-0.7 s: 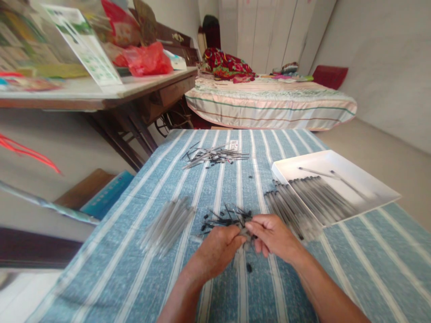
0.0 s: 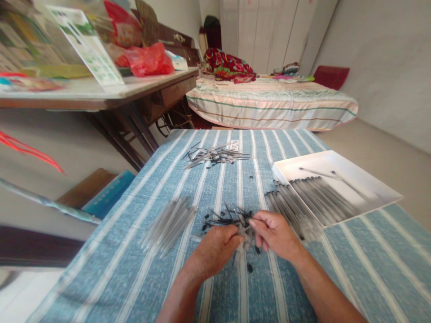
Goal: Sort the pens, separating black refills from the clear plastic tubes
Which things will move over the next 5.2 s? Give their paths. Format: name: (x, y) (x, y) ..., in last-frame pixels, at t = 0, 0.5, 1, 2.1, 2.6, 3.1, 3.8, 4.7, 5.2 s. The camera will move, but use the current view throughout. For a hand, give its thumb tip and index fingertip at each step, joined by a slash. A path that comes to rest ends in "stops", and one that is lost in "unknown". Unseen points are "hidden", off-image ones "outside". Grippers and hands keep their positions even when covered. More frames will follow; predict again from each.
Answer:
clear plastic pen barrel: (236, 232) (175, 213) hidden hidden hidden hidden hidden hidden hidden
clear plastic pen barrel: hidden hidden (276, 214) (206, 232) (161, 222) (237, 206) (241, 217) (236, 227) (234, 223)
left hand: (239, 236)/(232, 252) (181, 220)/(184, 215) (215, 214)/(215, 216) (197, 207)/(202, 210) (156, 201)/(155, 213) (241, 208)/(235, 224) (245, 226)/(239, 235) (239, 236)/(235, 236) (239, 233)/(237, 240)
right hand: (252, 220)/(258, 233) (269, 223)/(269, 232) (280, 230)/(284, 234) (210, 246)/(206, 255) (208, 280)/(201, 274) (248, 218)/(249, 223) (245, 209)/(252, 226) (244, 223)/(247, 230) (245, 222)/(251, 233)

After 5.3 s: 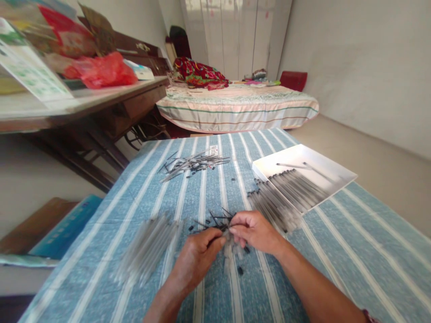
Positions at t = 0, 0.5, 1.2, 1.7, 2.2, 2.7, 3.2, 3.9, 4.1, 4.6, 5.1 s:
clear plastic pen barrel: (220, 232) (219, 236) (213, 240) (200, 241) (156, 232) hidden hidden hidden hidden hidden hidden
clear plastic pen barrel: hidden hidden hidden hidden hidden (249, 215) (207, 245) (197, 215) (210, 226) (218, 233) (220, 235)
left hand: (224, 240)/(225, 248) (224, 242)/(224, 255) (221, 242)/(220, 260) (208, 241)/(209, 252) (167, 232)/(163, 228) (209, 229)/(210, 230) (197, 218)/(203, 216) (199, 208)/(201, 213) (218, 226)/(218, 237) (224, 237)/(225, 253) (225, 238)/(222, 255)
right hand: (229, 230)/(232, 234) (230, 230)/(235, 238) (235, 231)/(236, 229) (245, 213)/(248, 219) (259, 215)/(264, 222) (254, 223)/(254, 228) (207, 253)/(214, 271) (218, 247)/(224, 257) (230, 221)/(239, 236) (227, 229)/(232, 237) (228, 228)/(235, 241)

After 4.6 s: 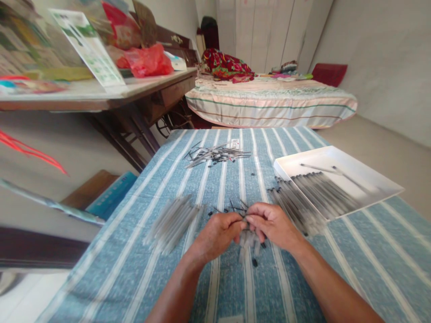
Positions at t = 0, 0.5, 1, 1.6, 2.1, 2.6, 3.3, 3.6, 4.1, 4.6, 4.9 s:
clear plastic pen barrel: (237, 220) (238, 222) (239, 224) (239, 224) (239, 225) (238, 225) (181, 208) (177, 209) hidden hidden hidden
clear plastic pen barrel: hidden hidden hidden hidden hidden hidden hidden (276, 226) (252, 227) (216, 218) (161, 199)
thin black pen refill: hidden hidden hidden hidden hidden (248, 223) (251, 215) hidden hidden hidden hidden
left hand: (243, 225)/(242, 240) (244, 226)/(240, 241) (243, 228)/(240, 243) (243, 229)/(239, 244) (243, 230)/(240, 246) (243, 229)/(241, 245) (190, 211)/(186, 218) (185, 210)/(179, 208) (250, 213)/(256, 221) (213, 195)/(218, 200) (155, 178)/(162, 184)
right hand: (247, 217)/(250, 226) (248, 217)/(253, 230) (247, 224)/(248, 224) (249, 219)/(256, 231) (249, 222)/(254, 231) (250, 224)/(251, 230) (266, 215)/(273, 223) (277, 228)/(280, 232) (259, 233)/(265, 239) (221, 232)/(222, 249) (227, 254)/(225, 251)

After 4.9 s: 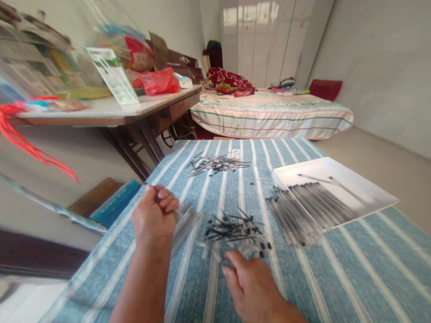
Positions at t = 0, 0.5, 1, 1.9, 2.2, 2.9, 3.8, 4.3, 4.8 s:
clear plastic pen barrel: (166, 204) (238, 225) (240, 228) (237, 230) (238, 231) (238, 232) (182, 210) hidden hidden
clear plastic pen barrel: hidden hidden hidden hidden hidden hidden (279, 213) (262, 215) (226, 221)
left hand: (162, 184)/(168, 190) (242, 228)/(238, 242) (244, 233)/(242, 248) (243, 234)/(237, 250) (242, 234)/(236, 250) (242, 235)/(237, 251) (187, 210)/(182, 208) (234, 216)/(235, 220) (219, 201)/(224, 203)
right hand: (226, 259)/(224, 256) (247, 216)/(252, 235) (246, 223)/(253, 240) (244, 230)/(248, 235) (244, 229)/(248, 236) (246, 228)/(253, 240) (279, 216)/(282, 220) (267, 222)/(268, 229) (230, 236)/(234, 248)

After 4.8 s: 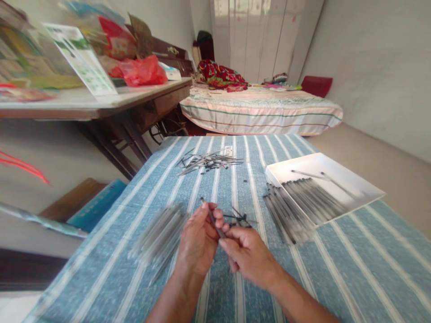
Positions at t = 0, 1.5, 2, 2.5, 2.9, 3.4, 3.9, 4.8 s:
clear plastic pen barrel: (217, 225) (229, 232) (229, 232) (230, 235) (229, 234) (229, 234) (229, 234) (183, 221)
thin black pen refill: hidden hidden hidden hidden hidden hidden (235, 230) (250, 213)
left hand: (209, 204)/(214, 206) (235, 235)/(230, 254) (235, 236)/(230, 256) (234, 238)/(229, 257) (235, 239)/(230, 258) (233, 238)/(226, 256) (237, 238)/(231, 256) (196, 217)/(190, 231)
right hand: (221, 242)/(225, 255) (236, 226)/(238, 232) (238, 227)/(245, 241) (236, 234)/(235, 233) (237, 231)/(240, 240) (240, 228)/(241, 232) (238, 225)/(246, 242) (264, 206)/(266, 212)

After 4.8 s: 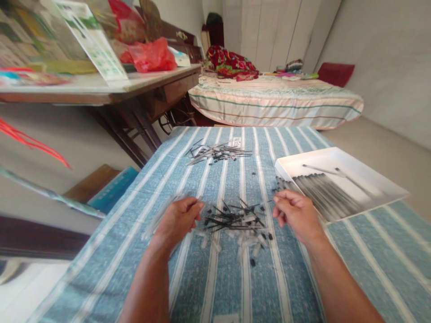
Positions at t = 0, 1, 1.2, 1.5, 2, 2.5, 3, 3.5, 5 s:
clear plastic pen barrel: (192, 208) (182, 205) hidden hidden hidden hidden hidden hidden hidden
clear plastic pen barrel: hidden (281, 211) (279, 211) (244, 215) (226, 215) (188, 206) (238, 224) (239, 227) (239, 228)
left hand: (205, 205)/(199, 218) (190, 207)/(186, 204) (202, 204)/(198, 205) (242, 211)/(247, 211) (222, 199)/(224, 199) (182, 188)/(184, 191) (246, 228)/(243, 239) (245, 233)/(243, 246) (245, 235)/(240, 250)
right hand: (274, 198)/(276, 204) (283, 217)/(286, 218) (283, 216)/(284, 219) (255, 229)/(254, 235) (232, 238)/(241, 250) (236, 240)/(244, 246) (255, 211)/(261, 233) (249, 223)/(250, 232) (248, 225)/(250, 230)

